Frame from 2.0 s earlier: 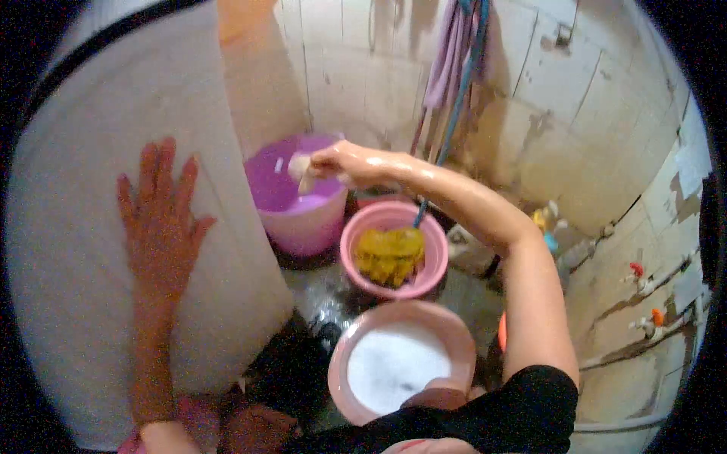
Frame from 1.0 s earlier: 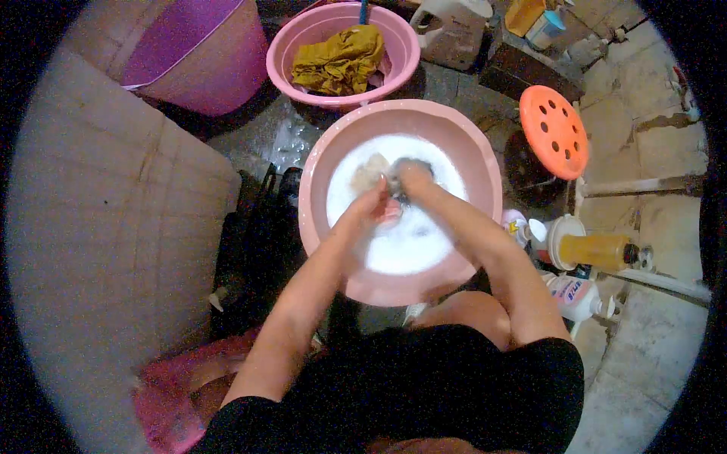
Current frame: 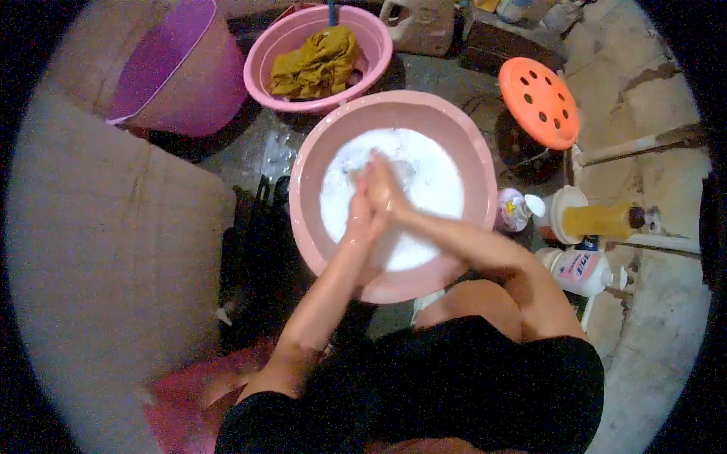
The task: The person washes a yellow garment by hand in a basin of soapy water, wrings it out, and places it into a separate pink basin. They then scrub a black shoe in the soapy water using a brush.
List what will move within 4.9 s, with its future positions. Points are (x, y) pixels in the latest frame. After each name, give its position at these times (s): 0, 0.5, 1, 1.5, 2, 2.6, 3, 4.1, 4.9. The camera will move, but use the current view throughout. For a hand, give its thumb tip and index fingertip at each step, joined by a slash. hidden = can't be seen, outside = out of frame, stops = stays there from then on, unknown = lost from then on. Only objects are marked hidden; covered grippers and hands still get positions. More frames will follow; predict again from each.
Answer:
small beige cloth: (358, 178) (356, 178) hidden hidden hidden (377, 173) hidden hidden (369, 181)
left hand: (359, 175)/(372, 165) (364, 172)/(369, 162) (352, 165)/(369, 162) (349, 168)/(362, 161) (366, 168)/(376, 156) (352, 167)/(365, 165) (369, 155)/(380, 146) (350, 165)/(360, 154) (367, 166)/(384, 165)
right hand: (368, 167)/(371, 148) (367, 169)/(366, 151) (357, 173)/(361, 169) (357, 166)/(368, 148) (363, 160)/(369, 144) (382, 157)/(388, 146) (375, 144)/(377, 136) (349, 188)/(343, 166) (365, 186)/(372, 177)

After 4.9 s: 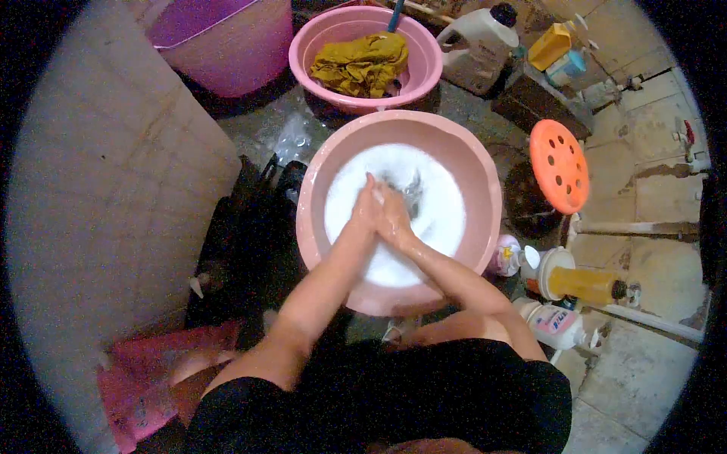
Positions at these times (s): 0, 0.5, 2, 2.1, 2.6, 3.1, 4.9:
left hand: (381, 179)/(398, 183) (386, 179)/(401, 176) (354, 184)/(366, 170) (385, 182)/(405, 177) (354, 180)/(373, 176) (397, 185)/(406, 171) (394, 191)/(390, 175)
right hand: (373, 198)/(382, 190) (390, 178)/(400, 163) (365, 188)/(365, 171) (388, 171)/(396, 157) (355, 194)/(357, 186) (389, 179)/(397, 157) (381, 181)/(389, 157)

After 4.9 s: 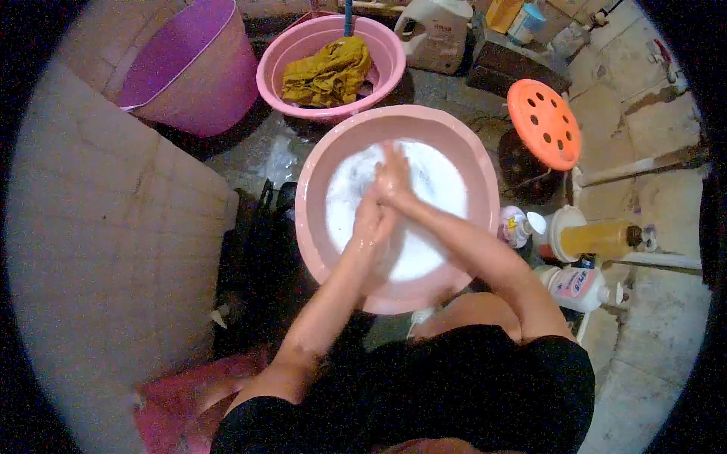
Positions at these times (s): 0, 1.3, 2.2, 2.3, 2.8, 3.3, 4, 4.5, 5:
small beige cloth: hidden hidden hidden hidden hidden hidden (383, 217) (475, 164) (547, 124)
left hand: (382, 189)/(376, 174) (383, 207)/(383, 186) (359, 176)/(375, 180) (366, 174)/(376, 178) (356, 189)/(362, 178) (345, 182)/(366, 177) (335, 164)/(375, 162) (295, 149)/(303, 150) (291, 224)/(281, 220)
right hand: (367, 182)/(370, 157) (370, 179)/(368, 163) (369, 176)/(371, 163) (364, 180)/(370, 161) (363, 199)/(359, 172) (380, 191)/(379, 178) (369, 183)/(364, 171) (540, 95)/(547, 89) (408, 156)/(414, 140)

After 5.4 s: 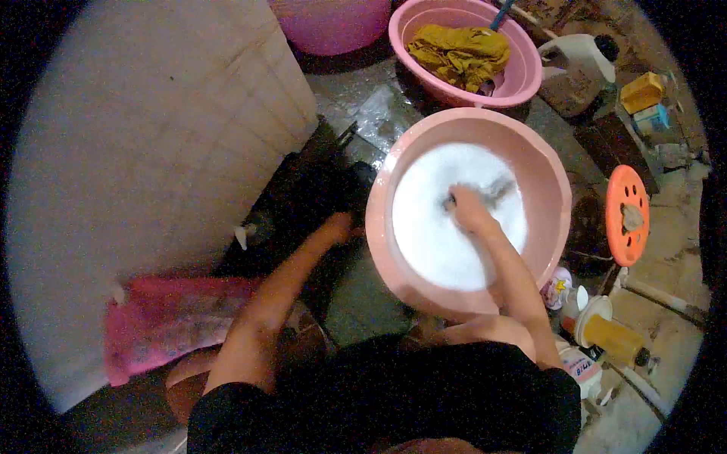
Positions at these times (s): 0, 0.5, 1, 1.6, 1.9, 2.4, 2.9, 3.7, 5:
black strapped shoe: (354, 191) (354, 191) (354, 191) (354, 191) (368, 174) (323, 171) (369, 161) (406, 185) (406, 196)
blue and white scrub brush: (452, 202) (469, 199) (467, 175) (455, 161) (420, 164) (345, 175) (398, 131) (411, 204) (496, 212)
left hand: (360, 225)/(350, 215) (369, 200)/(361, 199) (331, 248)/(324, 235) (378, 212)/(366, 199) (382, 178)/(371, 178) (338, 178)/(333, 178) (387, 160)/(387, 170) (411, 146)/(436, 162) (439, 182)/(442, 190)
right hand: (450, 201)/(453, 195) (470, 203)/(478, 193) (471, 182)/(480, 168) (458, 176)/(464, 149) (437, 213)/(446, 200) (356, 212)/(352, 178) (387, 172)/(400, 135) (401, 237)/(413, 205) (483, 229)/(509, 212)

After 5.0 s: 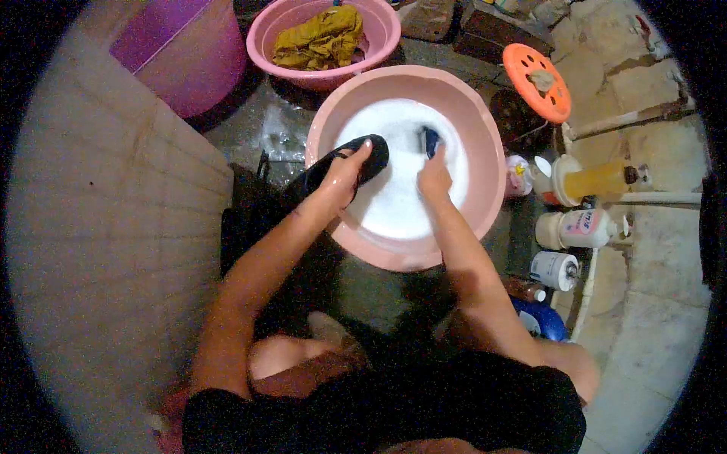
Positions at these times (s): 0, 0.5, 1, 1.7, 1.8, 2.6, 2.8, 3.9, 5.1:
black strapped shoe: (346, 166) (371, 139) (394, 190) (398, 167) (396, 171) (397, 176) (399, 168) (393, 147) (407, 154)
blue and white scrub brush: (429, 143) (442, 160) (411, 138) (418, 141) (415, 150) (412, 120) (409, 131) (442, 142) (421, 156)
left hand: (367, 139)/(374, 146) (392, 123)/(387, 124) (388, 159)/(395, 160) (390, 140)/(397, 144) (384, 140)/(394, 140) (385, 141)/(402, 144) (371, 138)/(404, 135) (412, 139)/(407, 144) (395, 135)/(409, 153)
right hand: (427, 163)/(440, 137) (453, 178)/(450, 156) (420, 159)/(418, 140) (432, 172)/(426, 146) (430, 176)/(423, 148) (417, 142)/(417, 128) (417, 153)/(414, 129) (452, 157)/(456, 143) (437, 166)/(433, 152)

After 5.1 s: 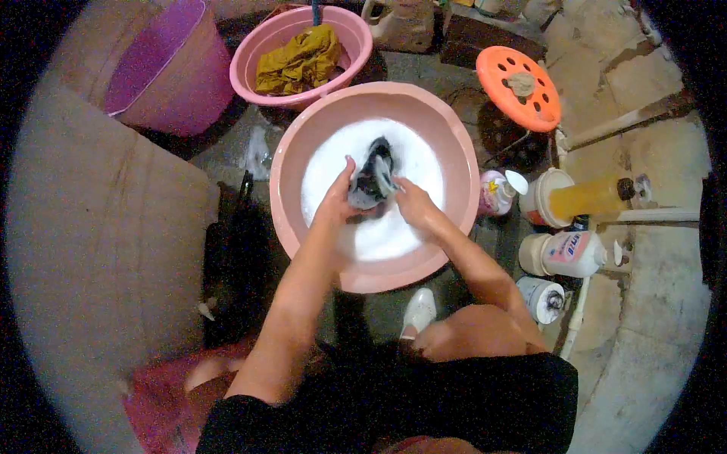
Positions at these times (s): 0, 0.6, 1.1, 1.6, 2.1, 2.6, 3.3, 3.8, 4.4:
black strapped shoe: (371, 176) (372, 180) (373, 185) (379, 190) (377, 180) (362, 176) (345, 176) (351, 166) (367, 194)
blue and white scrub brush: (384, 177) (384, 174) (379, 180) (384, 176) (389, 173) (374, 181) (369, 198) (369, 191) (365, 152)
left hand: (359, 157)/(377, 174) (365, 177)/(380, 183) (362, 175)/(379, 182) (377, 180)/(392, 191) (378, 176)/(381, 191) (350, 156)/(377, 168) (332, 157)/(358, 167) (349, 151)/(362, 164) (367, 181)/(374, 184)
right hand: (400, 187)/(398, 172) (386, 175)/(387, 173) (389, 183)/(385, 185) (384, 173)/(385, 180) (390, 177)/(390, 170) (385, 188)/(381, 174) (387, 203)/(375, 196) (399, 206)/(373, 192) (385, 177)/(380, 156)

